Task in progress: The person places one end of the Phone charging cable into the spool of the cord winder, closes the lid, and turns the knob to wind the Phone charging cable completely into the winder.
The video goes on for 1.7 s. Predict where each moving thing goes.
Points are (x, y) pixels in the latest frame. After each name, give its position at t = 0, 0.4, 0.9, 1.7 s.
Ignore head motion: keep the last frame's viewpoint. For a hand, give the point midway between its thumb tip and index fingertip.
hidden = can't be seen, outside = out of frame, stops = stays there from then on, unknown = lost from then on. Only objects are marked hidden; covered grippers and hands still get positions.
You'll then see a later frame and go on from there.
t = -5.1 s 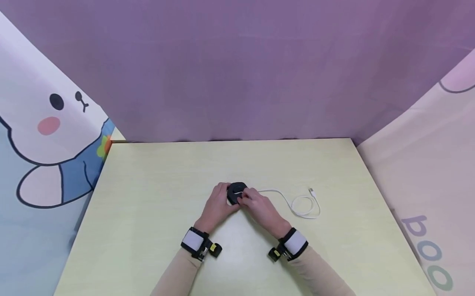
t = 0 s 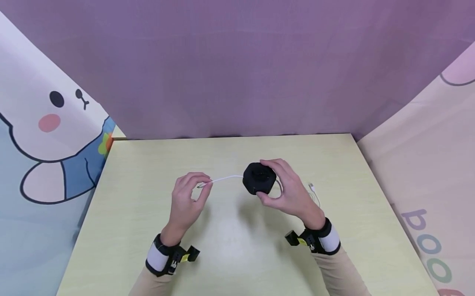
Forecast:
left hand: (210, 184) (207, 183) (199, 179) (192, 177)

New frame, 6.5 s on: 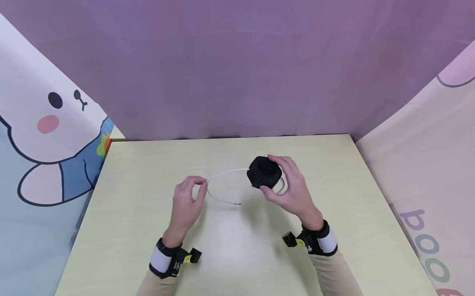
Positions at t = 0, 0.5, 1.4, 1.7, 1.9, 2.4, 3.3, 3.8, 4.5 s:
black hexagonal cord winder: (264, 173) (257, 176) (253, 181) (254, 181) (254, 181) (255, 181) (258, 181) (264, 179) (268, 177)
white phone charging cable: (230, 171) (234, 175) (233, 180) (233, 180) (232, 180) (232, 181) (231, 180) (231, 179) (229, 174)
left hand: (205, 184) (223, 181) (229, 182) (226, 182) (225, 182) (223, 183) (217, 183) (211, 182) (203, 181)
right hand: (263, 172) (256, 176) (253, 180) (253, 180) (253, 180) (254, 181) (258, 181) (263, 179) (268, 177)

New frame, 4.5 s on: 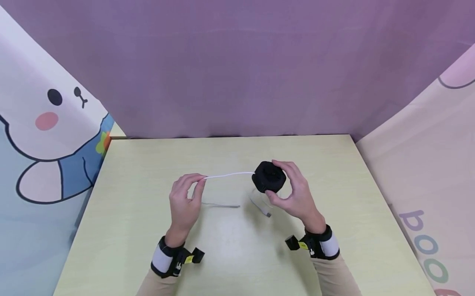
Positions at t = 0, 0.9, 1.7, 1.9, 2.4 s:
black hexagonal cord winder: (269, 177) (270, 175) (254, 182) stops
white phone charging cable: (230, 173) (231, 172) (235, 181) stops
left hand: (204, 180) (204, 181) (231, 180) stops
right hand: (269, 177) (270, 175) (253, 180) stops

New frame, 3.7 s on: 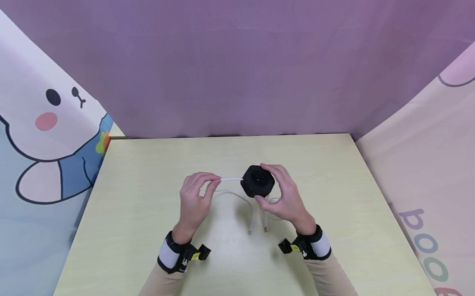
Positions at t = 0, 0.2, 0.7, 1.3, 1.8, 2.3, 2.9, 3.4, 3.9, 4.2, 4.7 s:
black hexagonal cord winder: (258, 181) (258, 181) (258, 182) (254, 182) (247, 189) (245, 187) (242, 184) (243, 181) (237, 178) (225, 174) (204, 169)
white phone charging cable: (233, 178) (234, 179) (236, 179) (253, 180) (247, 188) (262, 196) (259, 192) (260, 177) (248, 189) (246, 176) (233, 169)
left hand: (218, 180) (217, 181) (219, 181) (235, 184) (246, 187) (246, 186) (244, 183) (245, 180) (236, 175) (225, 172) (203, 165)
right hand: (257, 181) (258, 181) (258, 181) (256, 181) (249, 187) (252, 184) (257, 181) (238, 195) (223, 202) (230, 208) (252, 208)

